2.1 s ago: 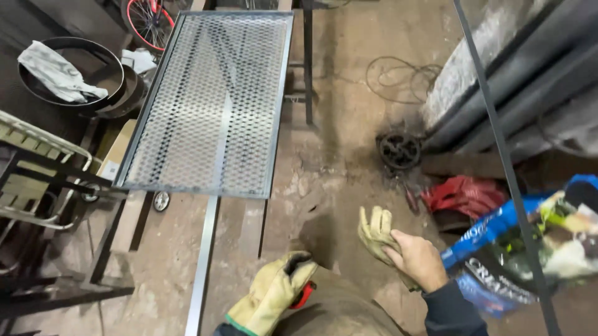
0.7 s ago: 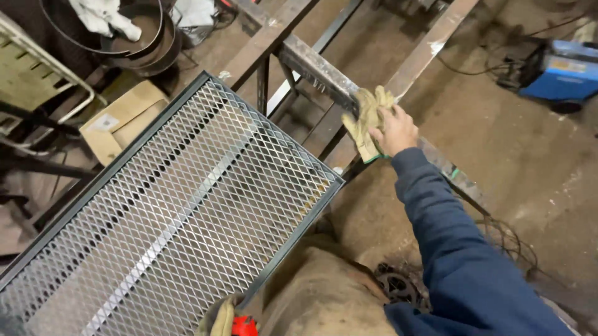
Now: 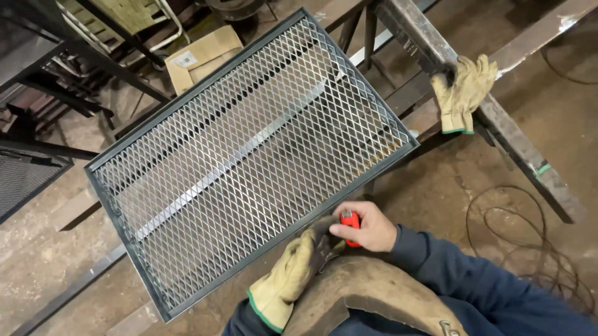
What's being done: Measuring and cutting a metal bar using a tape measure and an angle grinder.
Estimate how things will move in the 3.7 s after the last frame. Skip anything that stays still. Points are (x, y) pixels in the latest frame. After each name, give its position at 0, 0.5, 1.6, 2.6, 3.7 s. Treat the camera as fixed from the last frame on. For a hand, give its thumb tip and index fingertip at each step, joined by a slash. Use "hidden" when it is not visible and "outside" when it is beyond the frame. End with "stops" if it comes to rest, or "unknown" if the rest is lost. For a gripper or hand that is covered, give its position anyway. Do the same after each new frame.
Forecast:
yellow leather work glove: (288, 278) outside (91, 169) outside hidden
red tape measure with yellow blade: (350, 227) (231, 244) (282, 172) (258, 126) outside
left hand: (309, 225)/(330, 214) (194, 331)/(210, 295) (151, 217)/(150, 208) (191, 223)/(183, 224) (307, 333)/outside
right hand: (335, 225)/(336, 218) (236, 270)/(215, 258) (268, 178)/(270, 172) (253, 138)/(251, 135) outside

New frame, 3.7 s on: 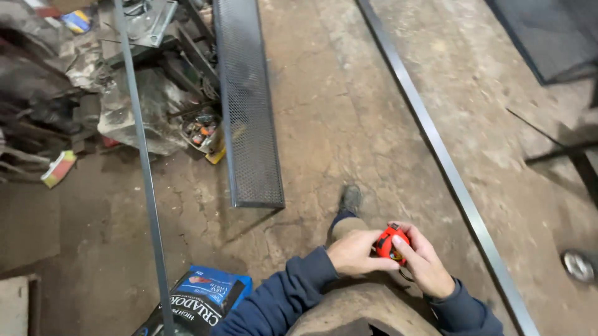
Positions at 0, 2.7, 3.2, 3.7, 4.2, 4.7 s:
red tape measure with yellow blade: (392, 245) (138, 76) (105, 47) (89, 16) (95, 48) (91, 38)
left hand: (393, 276)/(390, 252) (136, 77)/(126, 75) (114, 50)/(106, 43) (97, 15)/(84, 16) (100, 46)/(87, 48) (93, 38)/(77, 38)
right hand: (399, 240)/(390, 229) outside outside (175, 1)/(178, 3) (170, 31)/(172, 34) (139, 25)/(135, 22)

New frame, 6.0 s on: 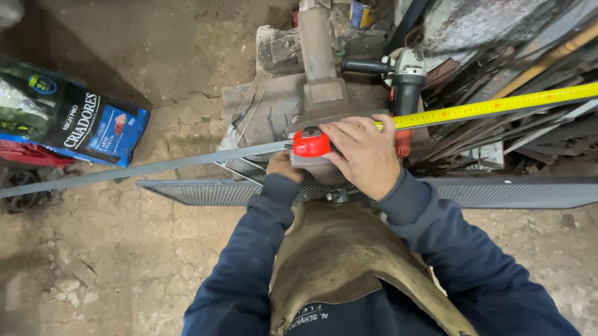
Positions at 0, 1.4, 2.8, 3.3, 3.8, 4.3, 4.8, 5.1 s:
red tape measure with yellow blade: (311, 143) (343, 147) hidden hidden (334, 184) (386, 228) (392, 240) (414, 246)
thin metal scribe: hidden (343, 140) hidden hidden hidden (396, 260) (394, 264) (415, 263)
left hand: (308, 164)/(304, 158) (337, 158)/(334, 130) unknown
right hand: (330, 155)/(324, 126) (488, 167)/(496, 159) (440, 187)/(444, 183) (440, 178)/(442, 177) (433, 192)/(435, 189) (450, 230)/(424, 204) (452, 254)/(433, 230) (439, 238)/(425, 228)

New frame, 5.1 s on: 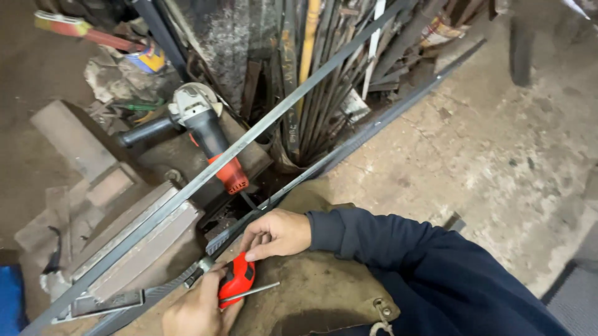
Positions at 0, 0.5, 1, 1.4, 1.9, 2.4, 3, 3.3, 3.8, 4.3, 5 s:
red tape measure with yellow blade: (237, 279) (244, 280) (257, 273) (175, 285) (225, 222) (193, 239) (137, 275) (133, 267) (146, 259) (181, 233) (215, 198)
thin metal scribe: (249, 293) (257, 296) (272, 289) (187, 307) (241, 232) (222, 244) (168, 272) (159, 262) (166, 255) (201, 234) (227, 279)
left hand: (239, 294)/(222, 270) (254, 291)/(240, 255) (253, 296)/(251, 236) (150, 301)/(154, 273) (224, 243)/(215, 202) (190, 252)/(188, 225) (147, 290)/(124, 274) (137, 283)/(121, 264) (151, 279)/(134, 253) (185, 252)/(166, 220) (231, 235)/(248, 229)
right hand: (251, 259)/(244, 253) (254, 263)/(260, 259) (273, 257)/(282, 254) (431, 38)/(430, 46) (418, 15)/(415, 23) (433, 28)/(429, 25) (261, 158)/(246, 156) (263, 149)/(245, 163) (262, 152)/(246, 174) (271, 142)/(245, 179) (277, 144)/(249, 180)

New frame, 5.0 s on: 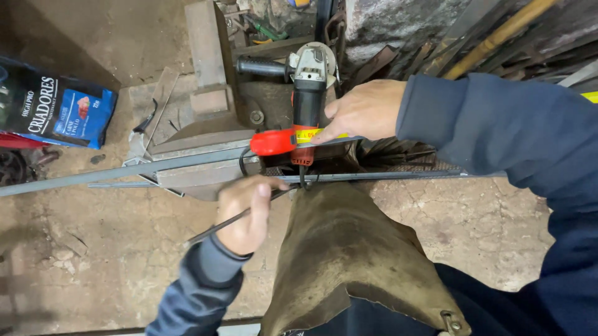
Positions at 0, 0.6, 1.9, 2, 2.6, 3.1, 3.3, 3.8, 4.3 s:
red tape measure with yellow blade: (273, 143) (274, 145) (274, 147) (273, 148) (273, 149) (277, 142) (280, 141) (287, 136) (277, 140)
thin metal scribe: (239, 216) (303, 205) (316, 204) (317, 204) (303, 211) (257, 161) (255, 164) (261, 159) (257, 163)
left hand: (265, 185)/(280, 188) (330, 170)/(324, 162) (334, 162)/(330, 150) (335, 160)/(330, 152) (327, 172)/(325, 161) (276, 158)/(264, 132) (280, 157)/(255, 153) (283, 151)/(261, 143) (275, 151)/(255, 149)
right hand: (355, 132)/(310, 147) (353, 135)/(311, 146) (349, 139)/(312, 149) (347, 139)/(314, 149) (348, 142)/(308, 152) (334, 135)/(311, 131) (346, 130)/(332, 125) (352, 129)/(335, 123) (338, 127)/(325, 123)

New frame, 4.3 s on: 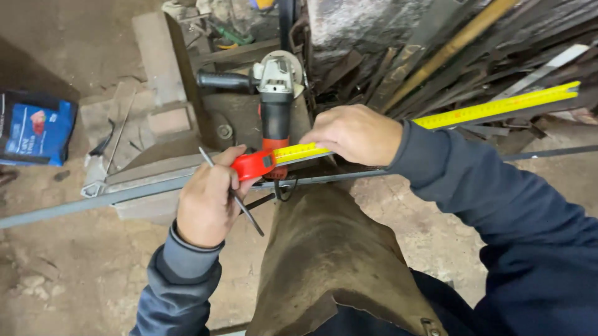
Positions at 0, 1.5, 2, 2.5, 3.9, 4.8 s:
red tape measure with yellow blade: (253, 165) (195, 191) (215, 203) (318, 180) (292, 193) (293, 185)
thin metal scribe: (232, 192) (172, 223) (186, 326) (293, 258) (313, 244) (291, 209)
left hand: (251, 177)/(229, 178) (190, 210)/(174, 198) (191, 258)/(201, 228) (315, 212)/(312, 197) (319, 200)/(315, 190) (309, 189)/(283, 199)
right hand: (318, 149)/(304, 144) (329, 165)/(291, 174) (323, 168)/(294, 180) (330, 171)/(295, 183) (329, 171)/(297, 186) (333, 173)/(292, 179)

